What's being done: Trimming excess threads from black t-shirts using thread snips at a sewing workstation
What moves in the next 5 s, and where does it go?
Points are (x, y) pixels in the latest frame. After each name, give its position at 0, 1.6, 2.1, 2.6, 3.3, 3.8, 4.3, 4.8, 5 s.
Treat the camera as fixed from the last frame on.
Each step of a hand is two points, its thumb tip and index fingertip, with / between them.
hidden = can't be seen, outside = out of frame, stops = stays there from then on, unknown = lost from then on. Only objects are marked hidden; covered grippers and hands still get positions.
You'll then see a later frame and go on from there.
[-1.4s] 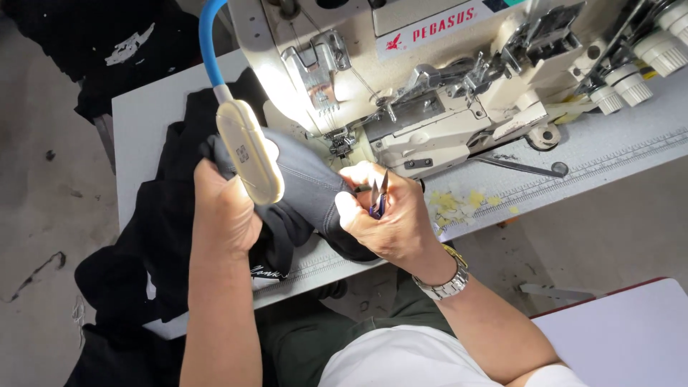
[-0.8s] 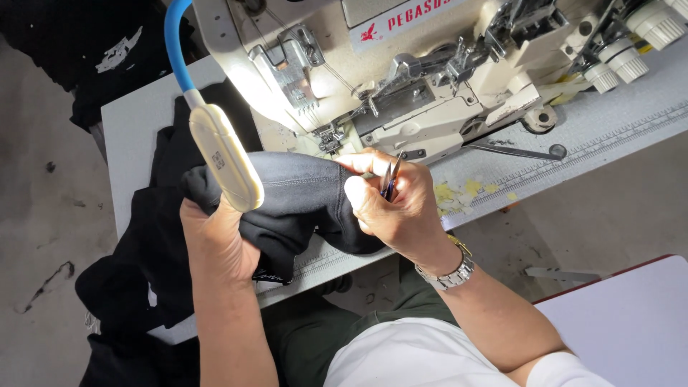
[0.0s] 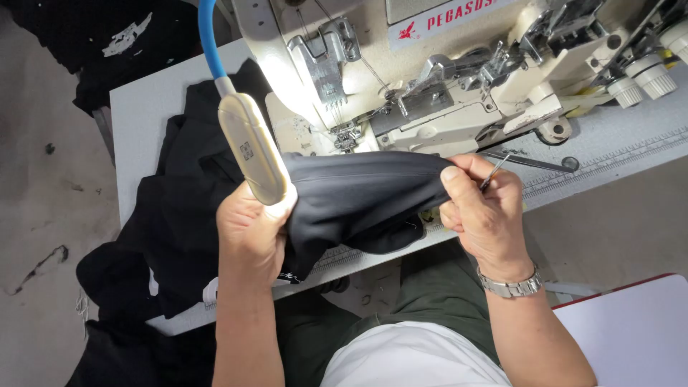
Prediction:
blue-handled thread snips: (491, 175) (361, 266) outside outside (167, 329) (291, 284) (328, 265) stops
black printed t-shirt: (237, 210) (220, 236) outside outside outside outside stops
black printed t-shirt: (204, 108) (204, 108) (204, 108) (204, 108) (204, 108) (204, 108) (174, 199) (161, 220) (173, 214)
left hand: (291, 194)/(286, 185) (143, 227)/(155, 207) unknown
right hand: (449, 172)/(437, 171) (359, 279)/(342, 222) outside outside outside (306, 286)/(266, 272) (329, 254)/(304, 249) (315, 254)/(302, 251) (308, 255)/(299, 251)

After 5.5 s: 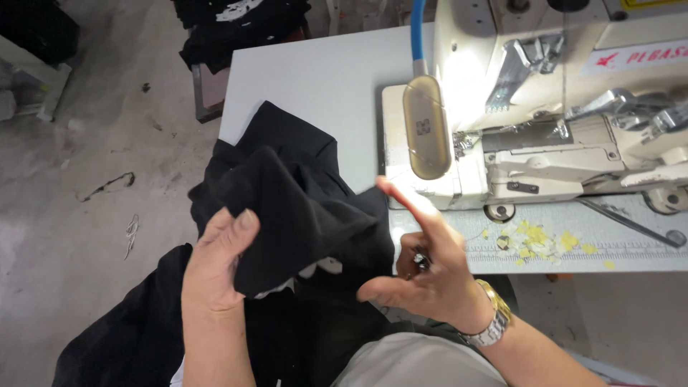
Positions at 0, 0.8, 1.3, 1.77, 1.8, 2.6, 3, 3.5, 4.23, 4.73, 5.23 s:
blue-handled thread snips: (420, 259) (577, 199) (567, 213) (426, 247) (410, 241) (478, 238) (559, 226) (585, 214) (542, 274) (475, 259) (502, 227)
black printed t-shirt: (290, 215) (362, 223) (328, 223) (308, 213) (311, 206) (332, 223) (375, 242) (402, 252) (395, 248) (403, 247) (397, 249)
small pale sticker: (217, 131) (217, 131) (217, 131) (217, 131) (217, 131) (328, 193) (430, 228) (407, 217) (427, 205) (437, 203) hidden
left hand: (251, 216)/(257, 188) (396, 186)/(399, 177) (402, 206)/(406, 208) (343, 255)/(357, 240) (311, 235)/(337, 211) (279, 199)/(267, 205) (420, 211)/(413, 199) (409, 196)/(418, 199) (427, 189)/(427, 188) (431, 199)/(430, 198) (427, 200)/(422, 207)
right hand: (365, 294)/(397, 190) (537, 181)/(526, 194) (524, 191)/(526, 192) (397, 238)/(391, 233) (385, 235)/(381, 229) (433, 209)/(427, 217) (517, 204)/(509, 206) (545, 190)/(539, 205) (506, 220)/(506, 222) (460, 215)/(467, 206) (497, 220)/(495, 221)

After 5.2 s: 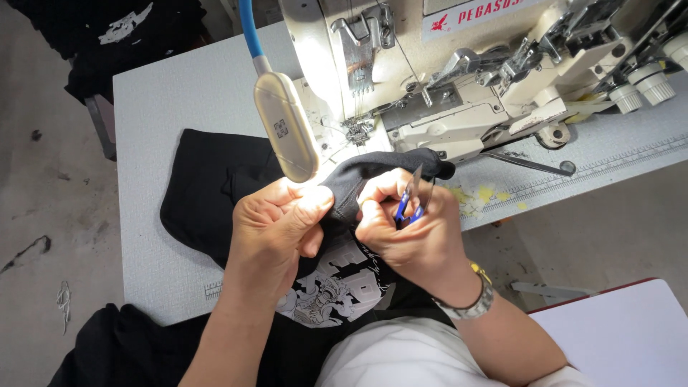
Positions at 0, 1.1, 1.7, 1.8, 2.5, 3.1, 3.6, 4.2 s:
blue-handled thread snips: (412, 202) (476, 197) (424, 171) (422, 152) (374, 206) (372, 204) stops
black printed t-shirt: (317, 253) (328, 259) (316, 246) (307, 250) (308, 245) stops
left hand: (327, 198)/(324, 206) (346, 203)/(347, 203) (326, 189)/(324, 196) (322, 183)/(321, 183) (308, 185)/(322, 180) (304, 183)/(321, 184) stops
right hand: (405, 197)/(405, 198) (425, 198)/(406, 161) (379, 163)/(387, 180) (415, 160)/(398, 159) (353, 205)/(350, 194) (351, 202)/(353, 205) (348, 203)/(351, 204) (349, 207)/(346, 195)

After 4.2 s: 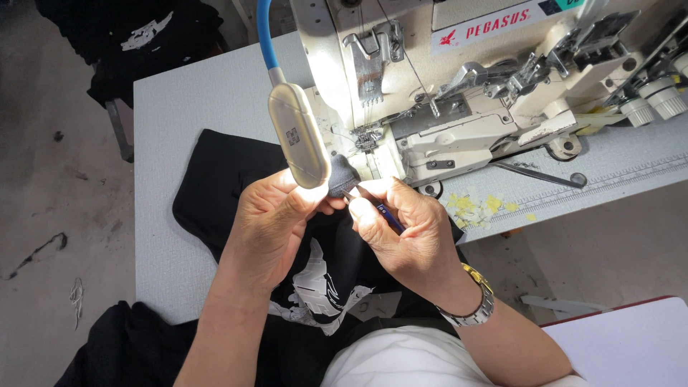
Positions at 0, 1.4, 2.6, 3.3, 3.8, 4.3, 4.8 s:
blue-handled thread snips: (378, 209) (376, 199) (373, 199) (372, 198) (371, 201) stops
left hand: (320, 189)/(333, 193) (314, 184)/(322, 189) (312, 182)/(321, 189) (311, 180)/(320, 186) (308, 179)/(320, 187) (306, 178)/(317, 190) (304, 180)/(308, 196)
right hand: (359, 212)/(357, 200) (356, 203)/(361, 208) (354, 204)/(353, 207) (351, 200)/(363, 213) (347, 207)/(351, 212) (346, 203)/(357, 219) (342, 202)/(365, 223)

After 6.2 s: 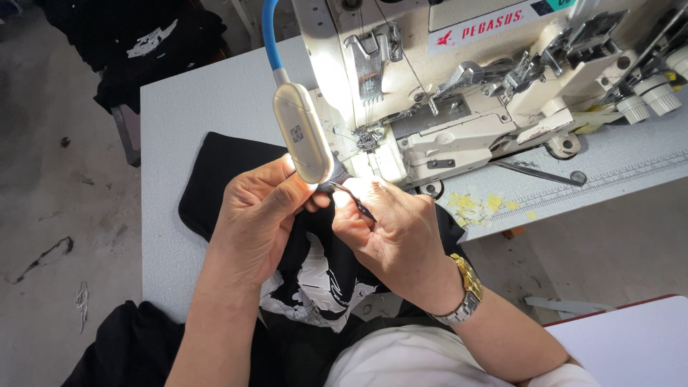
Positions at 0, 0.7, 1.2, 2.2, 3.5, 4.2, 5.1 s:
blue-handled thread snips: (356, 201) (361, 202) (365, 201) (406, 199) (405, 181) (384, 222) (399, 189)
left hand: (310, 180)/(326, 176) (309, 174)/(320, 184) (310, 178)/(319, 187) (322, 189)/(313, 215) (312, 193)/(292, 207) (318, 199)/(292, 222) (333, 204)/(299, 222)
right hand: (352, 200)/(351, 201) (347, 208)/(366, 222) (357, 207)/(378, 218) (362, 203)/(366, 171) (361, 175)/(368, 179) (359, 197)/(365, 193) (366, 176)/(365, 182)

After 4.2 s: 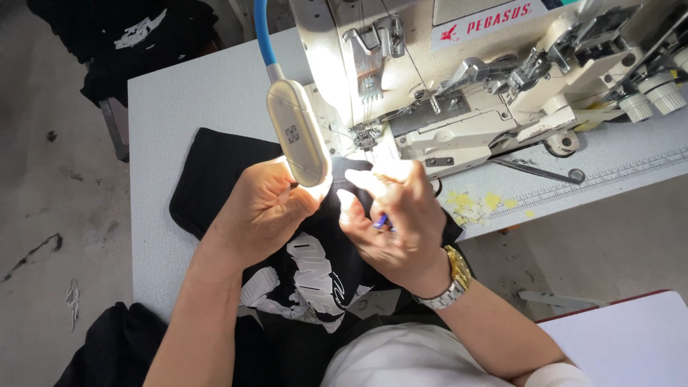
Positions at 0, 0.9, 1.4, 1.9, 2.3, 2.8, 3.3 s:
blue-handled thread snips: (383, 220) (398, 186) (416, 180) (416, 177) (400, 192) (413, 186) (405, 176)
left hand: (314, 197)/(287, 221) (330, 202)/(295, 221) (317, 205)/(302, 211) (321, 189)/(319, 191) (325, 177)/(330, 165) (336, 185)/(340, 172) (353, 204)/(351, 183)
right hand: (357, 195)/(363, 191) (364, 173)/(363, 179) (372, 161)/(374, 188) (371, 168)/(370, 189) (353, 195)/(354, 164) (385, 181)/(375, 174) (358, 172)/(371, 200)

